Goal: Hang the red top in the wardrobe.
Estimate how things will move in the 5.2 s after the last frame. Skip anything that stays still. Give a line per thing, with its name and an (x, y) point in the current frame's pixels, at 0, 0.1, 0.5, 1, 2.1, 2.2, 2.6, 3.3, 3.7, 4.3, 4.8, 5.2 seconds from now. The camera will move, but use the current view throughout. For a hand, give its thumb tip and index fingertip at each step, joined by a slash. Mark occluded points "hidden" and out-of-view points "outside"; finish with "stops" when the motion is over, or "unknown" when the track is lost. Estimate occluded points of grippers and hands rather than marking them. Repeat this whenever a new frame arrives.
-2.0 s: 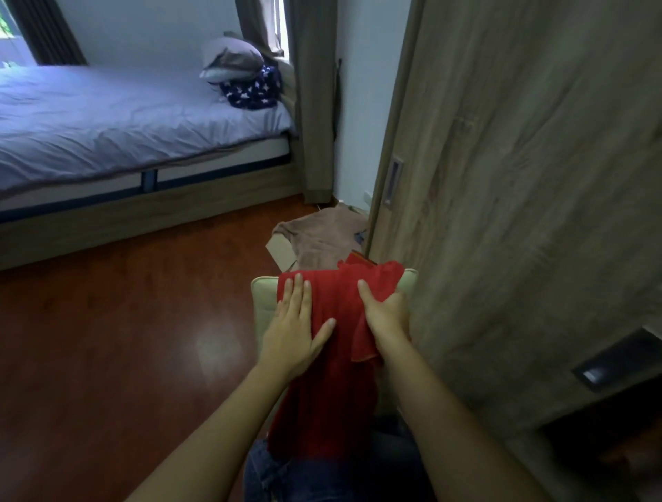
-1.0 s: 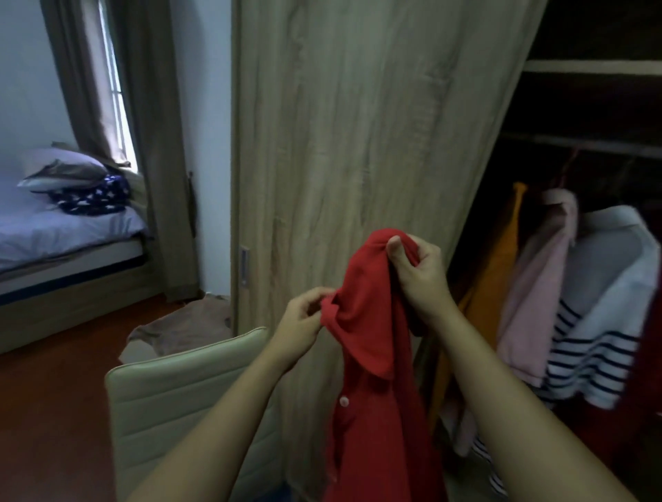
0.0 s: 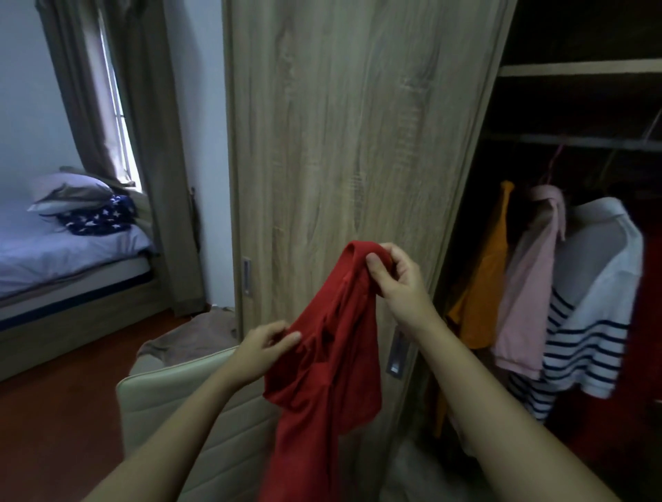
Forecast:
red polo top with yellow trim: (326, 373) (343, 375) (359, 391) (380, 389) (556, 425) (597, 426) outside outside outside outside outside outside
pink plastic hanger: hidden hidden outside outside outside outside outside outside outside (572, 310) (623, 384) (661, 381)
left hand: (309, 332)/(295, 344) (309, 350)/(308, 358) (310, 261)/(316, 252) (333, 286)/(344, 256) (452, 264)/(457, 265) (476, 265)/(487, 268) outside outside outside (511, 299)/(500, 297) (564, 390)/(549, 377) (565, 378)/(545, 350)
right hand: (363, 255)/(358, 260) (394, 255)/(388, 258) (460, 308)/(458, 294) (496, 330)/(444, 307) outside outside outside outside outside outside outside outside

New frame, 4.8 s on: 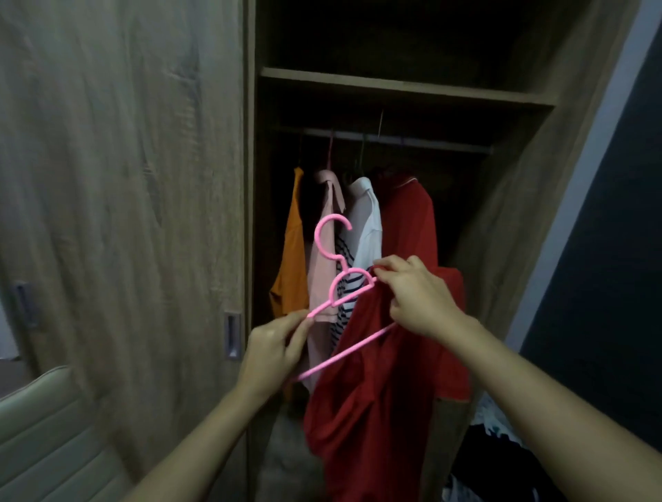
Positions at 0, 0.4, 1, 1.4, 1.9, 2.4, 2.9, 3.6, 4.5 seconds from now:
red polo top with yellow trim: (383, 388) (409, 402) (434, 424) (364, 454) (350, 437) (326, 424) (348, 420) (384, 393) (479, 284)
pink plastic hanger: (350, 305) (352, 295) (390, 304) (381, 349) (376, 317) (358, 294) (373, 291) (448, 258) (472, 188)
left hand: (311, 321)/(310, 316) (301, 311)/(294, 296) (326, 408)/(325, 348) (303, 359)/(311, 326) (296, 324)/(288, 312) (256, 296)/(272, 293) (257, 283)/(270, 290) (387, 305)/(364, 303) (441, 205)/(416, 181)
right hand: (393, 297)/(372, 271) (372, 246)/(394, 268) (430, 250)/(447, 279) (407, 322)/(426, 341) (421, 290)/(427, 303) (445, 306)/(435, 308) (454, 301)/(452, 293) (417, 248)/(402, 260) (472, 205)/(465, 197)

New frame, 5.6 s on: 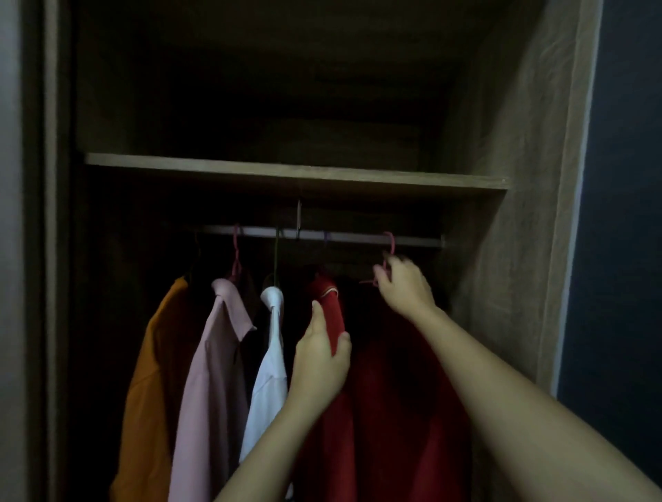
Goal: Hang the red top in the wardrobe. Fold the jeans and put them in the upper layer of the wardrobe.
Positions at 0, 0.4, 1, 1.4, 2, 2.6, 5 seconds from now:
pink plastic hanger: (389, 254) (384, 272) stops
left hand: (345, 331)/(315, 295) outside unknown
right hand: (378, 264)/(384, 255) (113, 496)/(137, 437) unknown

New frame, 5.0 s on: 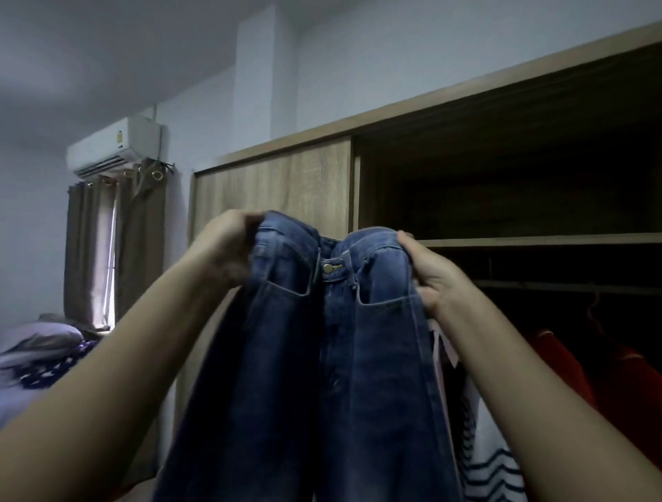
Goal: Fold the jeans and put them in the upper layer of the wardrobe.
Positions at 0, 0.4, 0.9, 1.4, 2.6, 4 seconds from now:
blue jeans: (326, 362) (311, 364) (302, 346) (294, 390) outside outside
left hand: (274, 214)/(294, 234) (294, 203)/(317, 227) (284, 197)/(294, 209) (287, 212)/(273, 213) (205, 493)/(217, 490) (245, 449)/(223, 430)
right hand: (390, 233)/(377, 246) (352, 204)/(314, 226) (335, 226)/(344, 203) (353, 275)/(355, 276) (335, 474)/(325, 480) (397, 435)/(390, 436)

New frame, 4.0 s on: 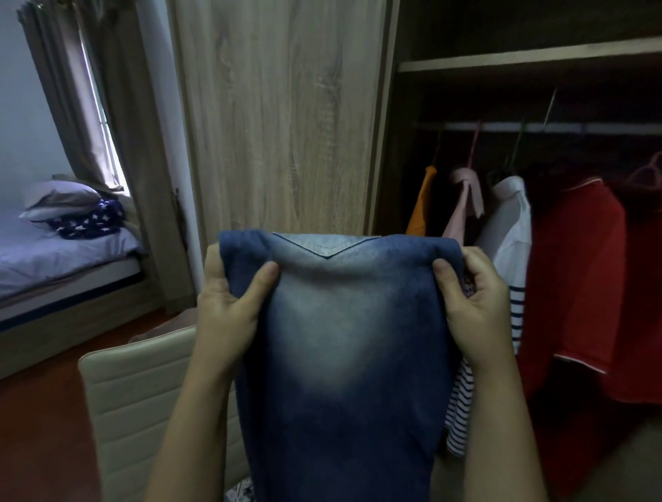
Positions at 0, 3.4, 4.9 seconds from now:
blue jeans: (341, 362) hidden (260, 424)

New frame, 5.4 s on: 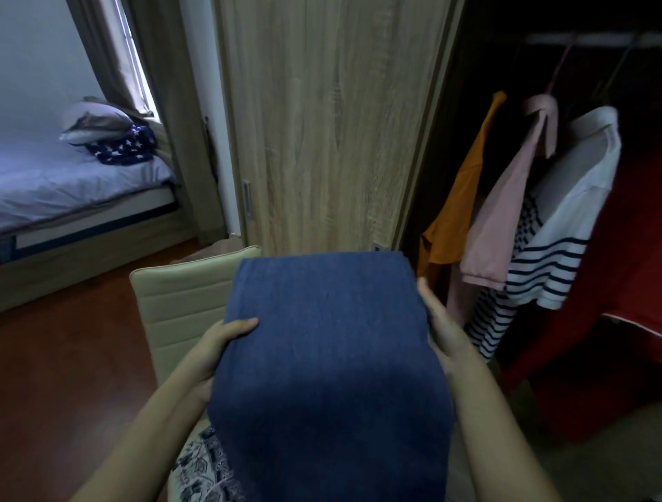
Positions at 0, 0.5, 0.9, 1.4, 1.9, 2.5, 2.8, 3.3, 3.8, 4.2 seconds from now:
blue jeans: (331, 367) (328, 404) (342, 354) (345, 323) (315, 355) (355, 324) (431, 286) outside outside outside
left hand: (250, 337)/(254, 328) (267, 342)/(269, 341) (275, 356)/(265, 262) (275, 301)/(251, 267) (272, 258)/(269, 260) (304, 297)/(302, 287) (377, 256)/(375, 232) outside outside outside

